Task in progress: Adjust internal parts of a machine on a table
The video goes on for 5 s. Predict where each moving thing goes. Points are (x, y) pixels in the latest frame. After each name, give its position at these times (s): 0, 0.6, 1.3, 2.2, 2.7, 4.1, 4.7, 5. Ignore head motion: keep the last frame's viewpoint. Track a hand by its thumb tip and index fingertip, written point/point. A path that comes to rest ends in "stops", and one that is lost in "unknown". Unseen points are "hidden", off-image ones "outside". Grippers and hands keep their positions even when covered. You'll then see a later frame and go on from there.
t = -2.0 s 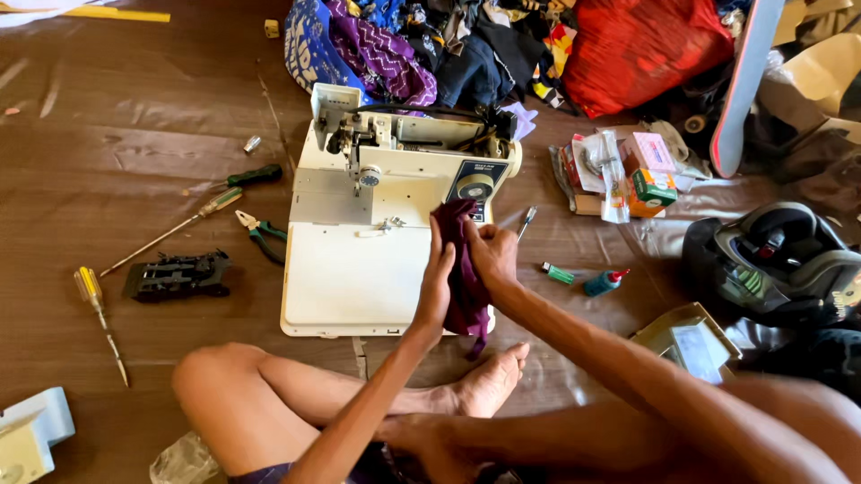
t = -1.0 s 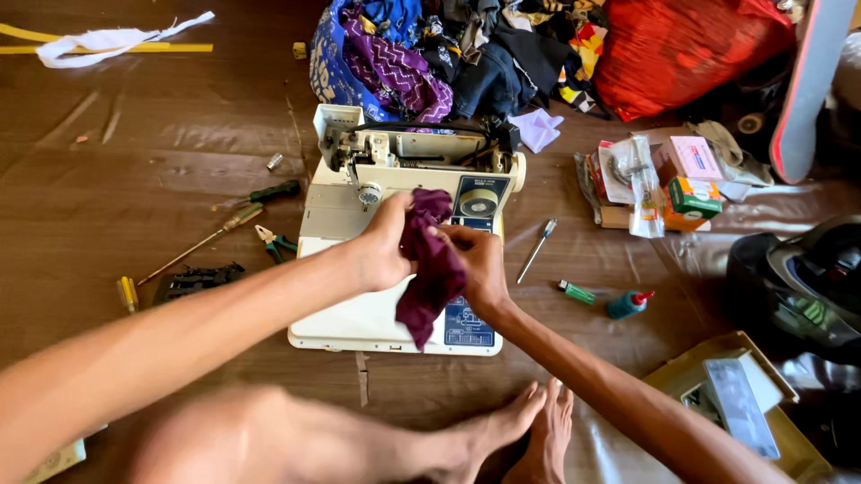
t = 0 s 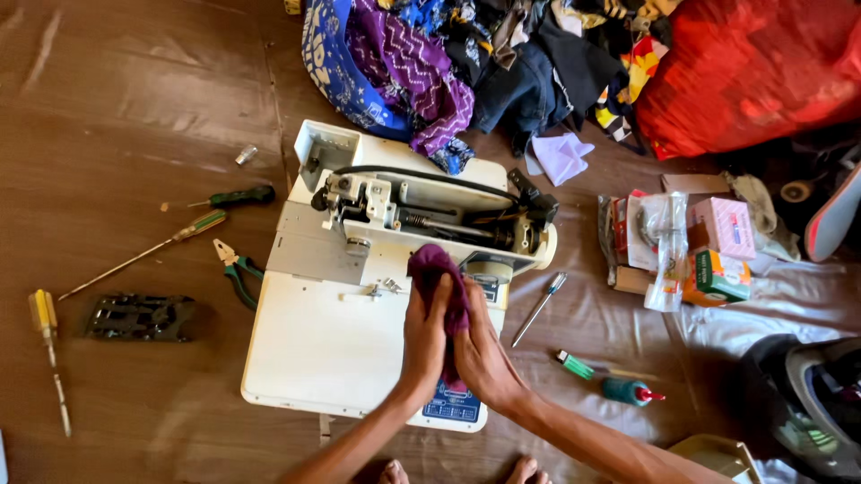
maroon cloth rag: (441, 289) (433, 323) (435, 336) (557, 230) stops
left hand: (438, 282)/(454, 299) (433, 314)/(442, 302) (436, 311)/(443, 295) (439, 220)/(432, 206) (425, 229)/(422, 210) (431, 254)/(428, 235) (427, 243)/(428, 233) (430, 252)/(426, 233)
right hand: (461, 310)/(454, 271) (432, 332)/(425, 295) (471, 346)/(451, 309) (613, 216)/(614, 213) (488, 202)/(466, 198) (446, 225)/(458, 228) (443, 227)/(461, 230) (450, 220)/(469, 214)

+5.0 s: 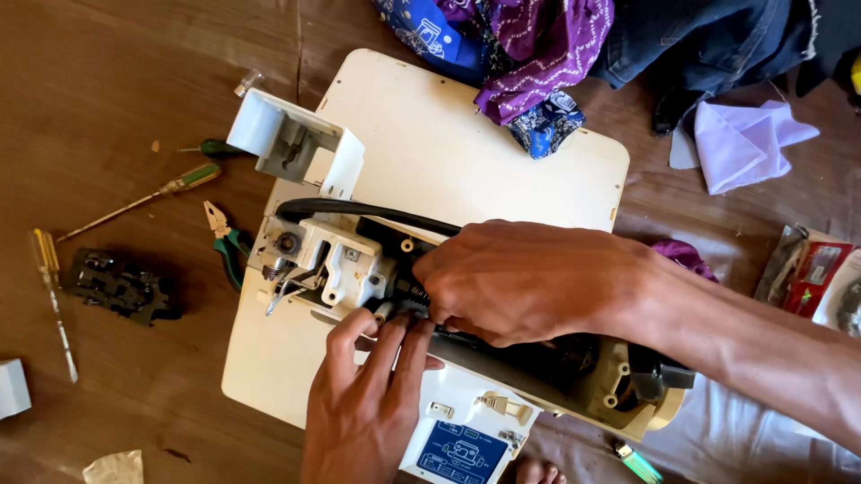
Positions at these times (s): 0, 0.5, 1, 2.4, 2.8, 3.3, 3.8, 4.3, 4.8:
left hand: (424, 347)/(421, 321) (417, 344)/(419, 319) (411, 332)/(429, 324) (402, 343)/(428, 323) (407, 346)/(427, 320) (429, 342)/(427, 320) (431, 336)/(418, 319) (434, 335)/(420, 323) (430, 343)/(426, 325)
right hand: (469, 307)/(501, 319) (457, 309)/(483, 331) (479, 305)/(497, 322) (462, 314)/(482, 338) (468, 313)/(495, 338) (463, 309)/(498, 329) (465, 306)/(493, 327) (489, 311)/(502, 324) (462, 328)/(476, 332)

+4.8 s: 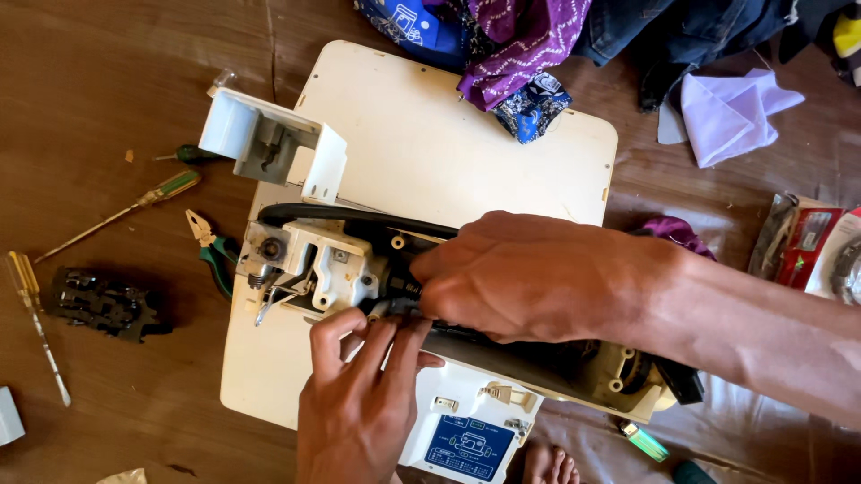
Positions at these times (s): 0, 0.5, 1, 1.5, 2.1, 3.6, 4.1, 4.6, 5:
left hand: (425, 340)/(420, 321) (417, 332)/(426, 325) (404, 371)/(410, 320) (401, 358)/(405, 328) (401, 356)/(408, 320) (405, 360)/(418, 328) (371, 371)/(407, 311) (387, 358)/(410, 304) (403, 349)/(411, 305)
right hand: (456, 322)/(471, 325) (447, 329)/(428, 326) (542, 367)/(521, 348) outside/(551, 377) (567, 415)/(557, 387) (569, 406)/(551, 388) (574, 390)/(549, 387) (559, 401)/(555, 383) (547, 396)/(555, 385)

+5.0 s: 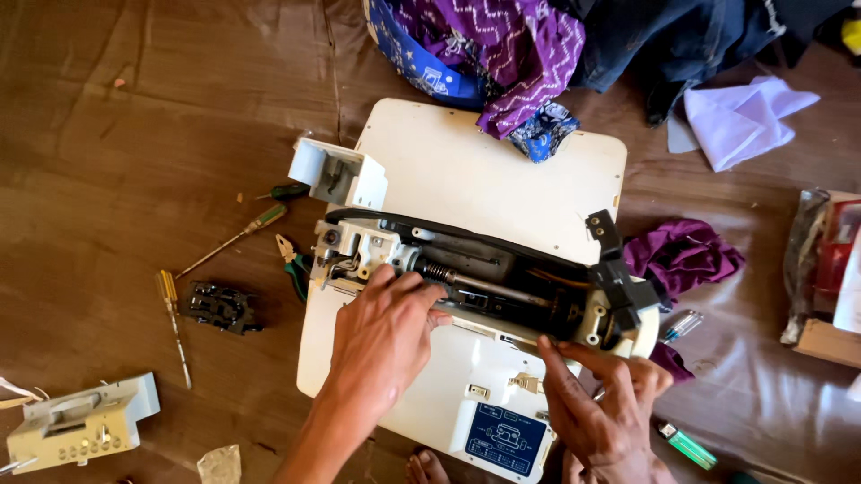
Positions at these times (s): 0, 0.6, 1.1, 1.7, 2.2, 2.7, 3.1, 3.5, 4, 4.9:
left hand: (434, 323)/(440, 290) (439, 322)/(436, 309) (461, 316)/(445, 301) (446, 327)/(448, 300) (446, 337)/(443, 296) (438, 326)/(439, 299) (440, 332)/(442, 300) (436, 333)/(441, 297) (436, 328)/(438, 296) (450, 319)/(441, 304)
right hand: (552, 361)/(549, 342) (575, 388)/(548, 351) (562, 351)/(541, 327) (574, 358)/(546, 326) (572, 355)/(547, 326) (584, 360)/(547, 323) (570, 351)/(544, 319) (571, 352)/(549, 319) (571, 353)/(547, 319) (577, 360)/(545, 325)

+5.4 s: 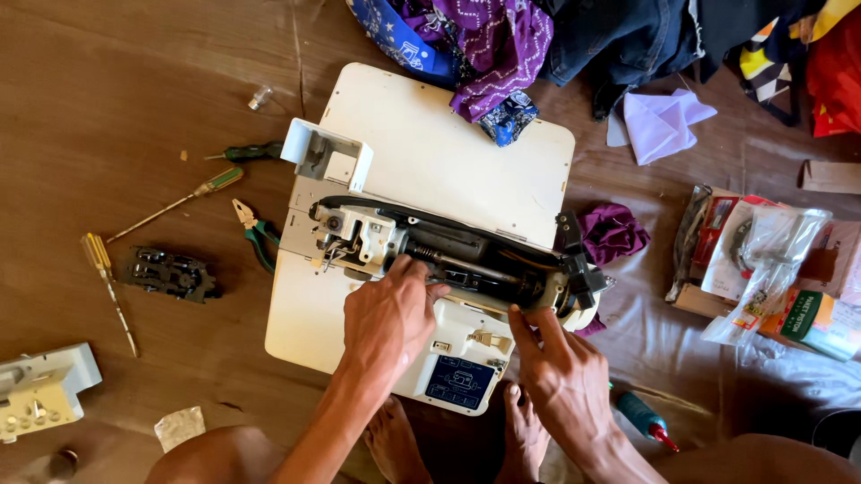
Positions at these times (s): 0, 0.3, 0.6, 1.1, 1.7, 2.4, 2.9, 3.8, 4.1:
left hand: (435, 294)/(425, 278) (437, 295)/(424, 275) (435, 294)/(420, 272) (431, 298)/(421, 275) (429, 300)/(426, 269) (422, 307)/(424, 272) (421, 301)/(427, 279) (424, 303)/(428, 280) (423, 313)/(426, 274)

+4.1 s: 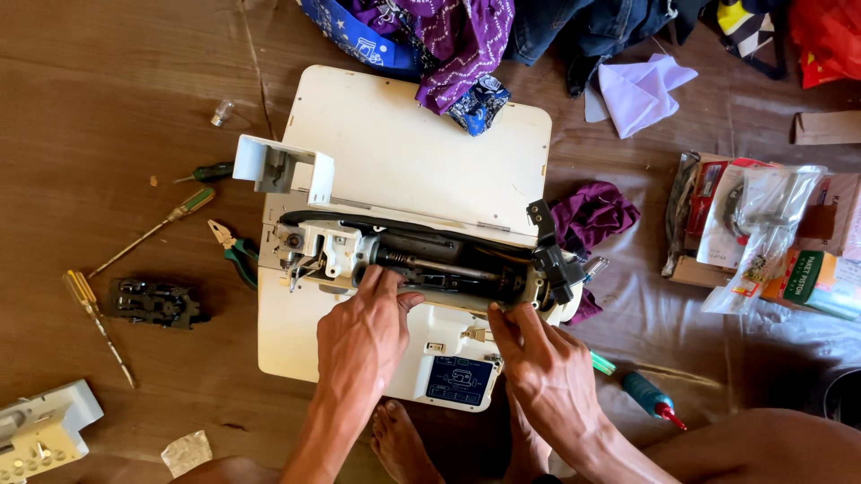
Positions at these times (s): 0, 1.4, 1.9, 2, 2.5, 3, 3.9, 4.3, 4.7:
left hand: (402, 319)/(401, 279) (386, 308)/(398, 280) (384, 308)/(396, 282) (384, 309)/(394, 282) (386, 307)/(397, 282) (387, 305)/(400, 283) (407, 303)/(397, 277) (356, 322)/(346, 282) (300, 353)/(297, 306)
right hand: (511, 322)/(499, 302) (510, 320)/(500, 302) (513, 322)/(500, 302) (511, 322)/(501, 304) (514, 321)/(501, 302) (512, 320)/(501, 303) (521, 326)/(499, 307) (408, 348)/(402, 332) (339, 328)/(338, 312)

